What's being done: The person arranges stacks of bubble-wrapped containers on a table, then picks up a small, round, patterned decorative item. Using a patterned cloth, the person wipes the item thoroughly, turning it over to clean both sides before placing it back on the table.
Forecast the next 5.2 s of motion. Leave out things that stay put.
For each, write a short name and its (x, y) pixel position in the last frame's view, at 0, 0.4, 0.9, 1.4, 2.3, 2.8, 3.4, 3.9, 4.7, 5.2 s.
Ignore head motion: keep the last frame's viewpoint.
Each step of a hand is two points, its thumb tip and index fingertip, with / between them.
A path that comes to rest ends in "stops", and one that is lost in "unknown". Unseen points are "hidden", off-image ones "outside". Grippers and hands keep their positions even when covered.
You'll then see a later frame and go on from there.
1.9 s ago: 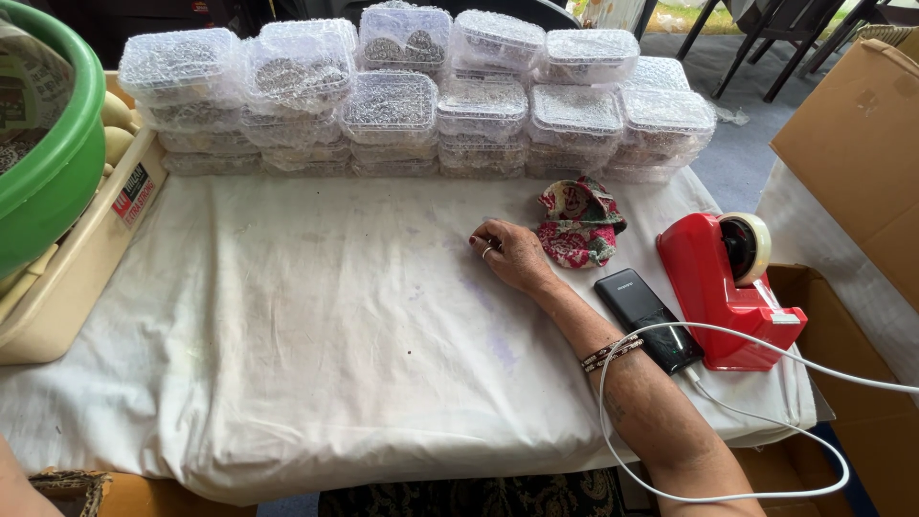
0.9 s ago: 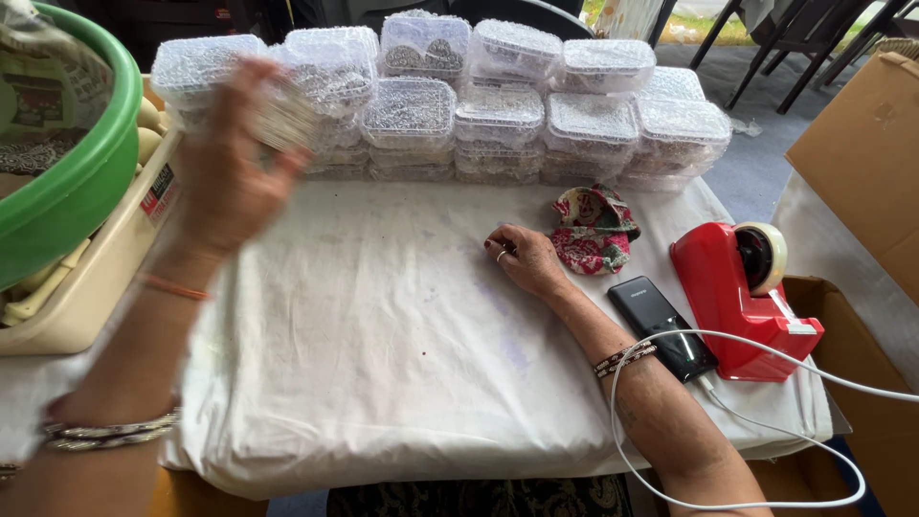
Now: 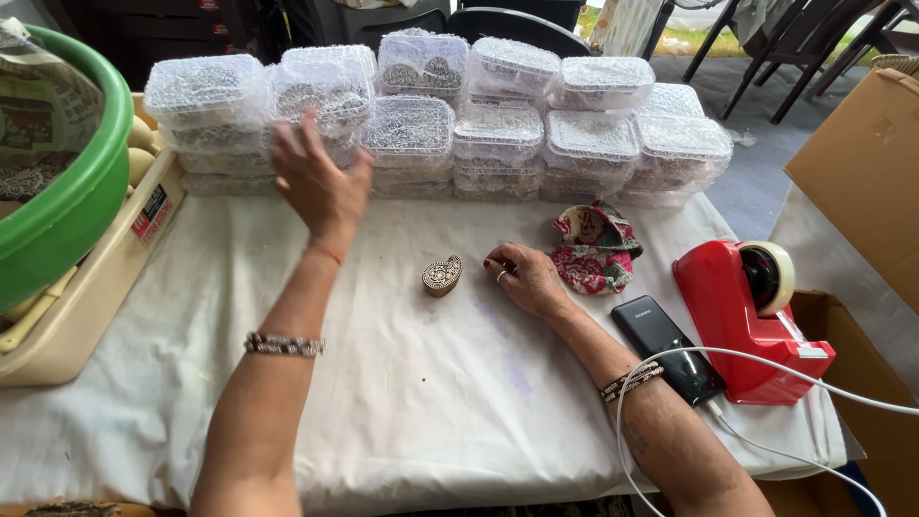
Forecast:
bubble-wrapped plastic container: (322, 95) (326, 91) (325, 91) (222, 195) (226, 205) (228, 207) stops
left hand: (359, 146)/(303, 116) (294, 110)/(266, 130) (290, 93)/(266, 105) (169, 190)/(160, 192) (291, 221)/(226, 193) (292, 216)/(223, 193) (567, 316)/(595, 305) unknown

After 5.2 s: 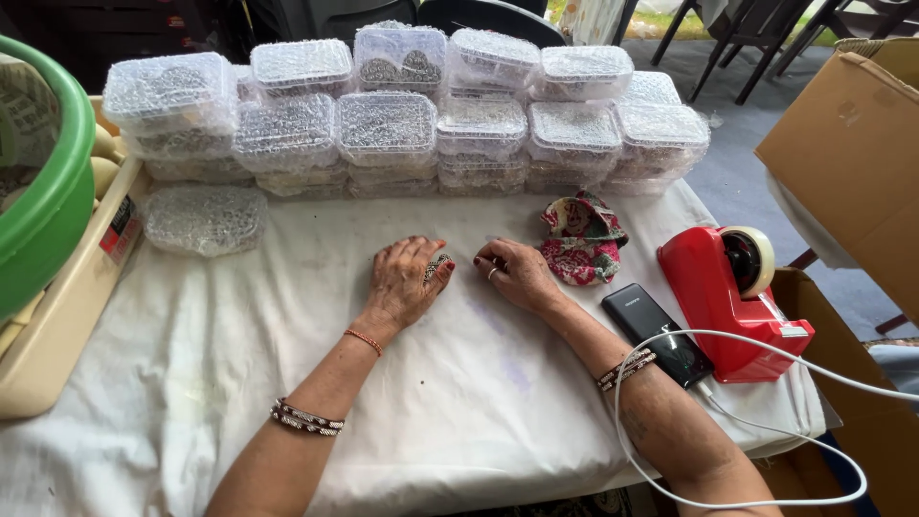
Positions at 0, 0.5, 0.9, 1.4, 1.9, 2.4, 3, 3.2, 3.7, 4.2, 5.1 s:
bubble-wrapped plastic container: (582, 72) (582, 72) (588, 80) (605, 73) (487, 175) (317, 211) (203, 208) (201, 203) (193, 202) (192, 214) (192, 214)
bubble-wrapped plastic container: (491, 60) (491, 60) (491, 60) (491, 60) (491, 60) (491, 60) (491, 60) (491, 60) (491, 60) (491, 60) (473, 48)
left hand: (451, 267)/(439, 242) (448, 262)/(439, 249) (449, 261)/(441, 248) (450, 262)/(442, 250) (434, 242)/(426, 216) (275, 205)/(249, 213) (133, 211)/(130, 234) (184, 189)/(130, 198) (259, 205)/(210, 188) (352, 225)/(343, 202) (343, 214)/(337, 190)
right hand: (481, 264)/(482, 260) (617, 80)/(617, 79) (621, 71)/(652, 70) (642, 72)/(663, 83) (543, 177)/(545, 177) (448, 276)/(449, 267) (440, 286)/(443, 274) (439, 284)/(442, 273) (437, 281)/(441, 269) (531, 110)/(536, 93) (493, 85)/(503, 39)

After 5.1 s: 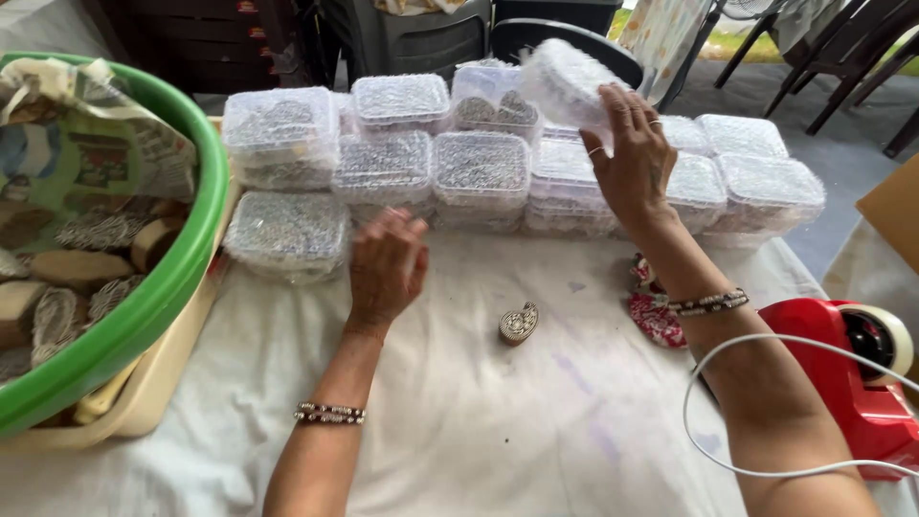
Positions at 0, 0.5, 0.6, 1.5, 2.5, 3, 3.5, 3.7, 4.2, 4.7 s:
bubble-wrapped plastic container: (572, 89) (316, 211) (297, 206) (281, 200) (287, 212) (286, 211) (282, 232) (282, 232) (282, 232) hidden
deep bubble-wrapped container with two dark blocks: (494, 99) (494, 99) (494, 99) (494, 99) (505, 92) (479, 87) (297, 170) (287, 172) (276, 173) (271, 170)
left hand: (421, 247)/(419, 225) (243, 256)/(221, 242) (243, 253)/(222, 240) (256, 237)/(221, 220) (275, 234)/(223, 225) (270, 233)/(222, 219) (271, 235)/(216, 228) (298, 230)/(224, 228) (299, 224)/(220, 227) (294, 228)/(218, 222)
right hand: (589, 128)/(609, 85) (334, 248)/(328, 202) (322, 233)/(312, 199) (277, 253)/(264, 230) (524, 89)/(560, 81) (523, 91)/(551, 54) (322, 177)/(350, 128) (306, 213)/(342, 127) (296, 216)/(306, 159) (286, 219)/(294, 164)

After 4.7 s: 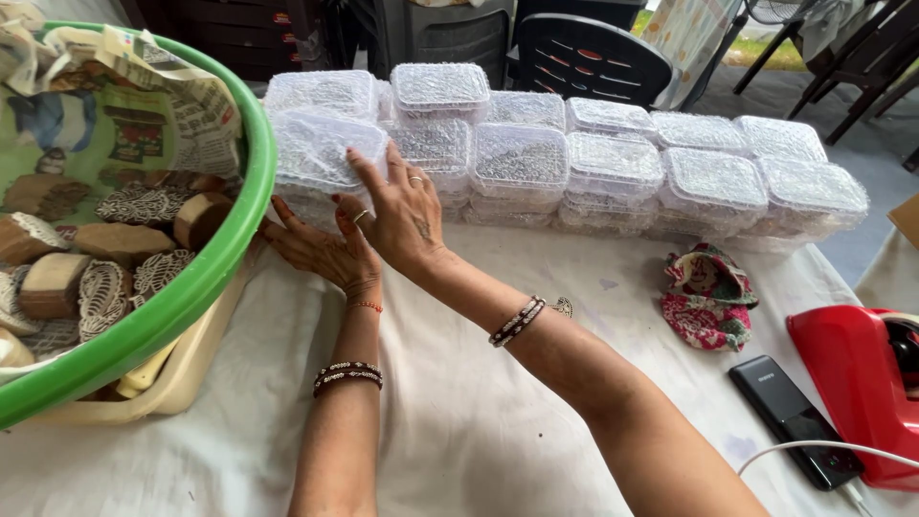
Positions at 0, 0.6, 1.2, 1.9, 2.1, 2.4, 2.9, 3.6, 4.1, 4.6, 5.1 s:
deep bubble-wrapped container with two dark blocks: (327, 152) (328, 161) (328, 163) (322, 147) (329, 151) (327, 156) (322, 160) (328, 173) (328, 173) (328, 173) (319, 162)
green plastic basin of wooden blocks: (112, 208) (112, 208) (112, 208) (112, 208) (112, 208) (112, 208) (112, 208) (112, 208) (150, 184) (183, 166) (183, 166)
left hand: (345, 211)/(271, 203) (359, 215)/(316, 179) (379, 207)/(377, 178) (380, 200)/(328, 177) (387, 204)/(347, 173) (397, 211)/(382, 175) (397, 213)/(394, 180) (364, 213)/(373, 170) (198, 187)/(211, 190) (369, 185)/(323, 146) (375, 195)/(319, 133)
right hand: (339, 201)/(350, 146) (386, 217)/(391, 149) (509, 194)/(510, 160) (369, 175)/(365, 131) (376, 191)/(376, 146) (408, 215)/(414, 161) (592, 295)/(586, 275) (581, 304)/(576, 298) stops

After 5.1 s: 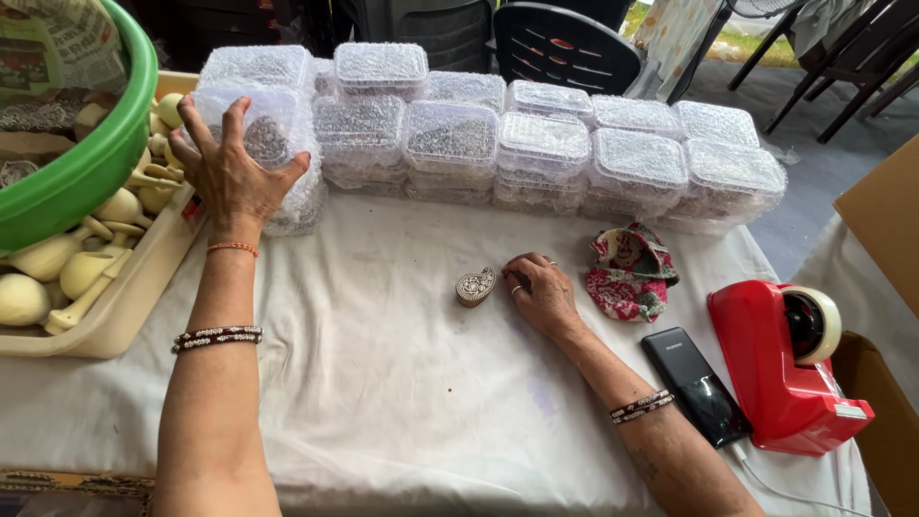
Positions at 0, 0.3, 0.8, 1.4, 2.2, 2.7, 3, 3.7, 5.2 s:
deep bubble-wrapped container with two dark blocks: (248, 128) (221, 70) (238, 116) stops
red floral patterned cloth: (630, 271) (630, 271) (630, 271) (630, 271) (630, 271) (630, 271) (630, 271) (630, 271) (507, 268)
left hand: (307, 162)/(248, 100) (289, 112)/(229, 55) (299, 151)/(239, 94) (474, 221)/(455, 167) (496, 310)/(492, 259) (505, 295)/(473, 257) (490, 289)/(482, 255) (477, 264)/(490, 244) (487, 297)/(492, 258)
right hand: (511, 279)/(507, 271) (512, 279)/(508, 273) (510, 279)/(506, 274) (513, 278)/(509, 272) (533, 261)/(538, 236) (495, 282)/(498, 253) (507, 278)/(501, 251) (550, 249)/(564, 227) (524, 272)/(518, 248)

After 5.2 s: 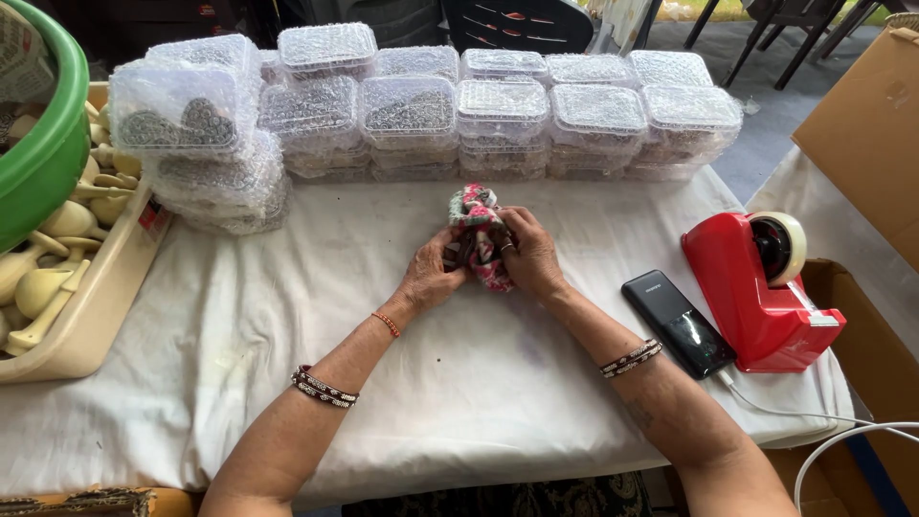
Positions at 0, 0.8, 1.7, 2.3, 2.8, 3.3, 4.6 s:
carved paisley wooden stamp: (454, 253) hidden (437, 227) (471, 274) (466, 258) (462, 241) (471, 270)
red floral patterned cloth: (480, 236) (456, 244) (490, 219) (466, 240) (456, 239) (500, 221) (472, 238)
left hand: (465, 269)/(466, 230) (465, 261)/(446, 224) (462, 248)/(435, 209) (486, 289)/(484, 277) (471, 271)/(471, 247) (476, 256)/(460, 222) (466, 251)/(478, 240)
right hand: (499, 239)/(490, 216) (496, 264)/(465, 241) (519, 238)/(499, 213) (475, 238)/(473, 224) (470, 261)/(468, 222) (514, 216)/(513, 212) (491, 247)/(488, 224)

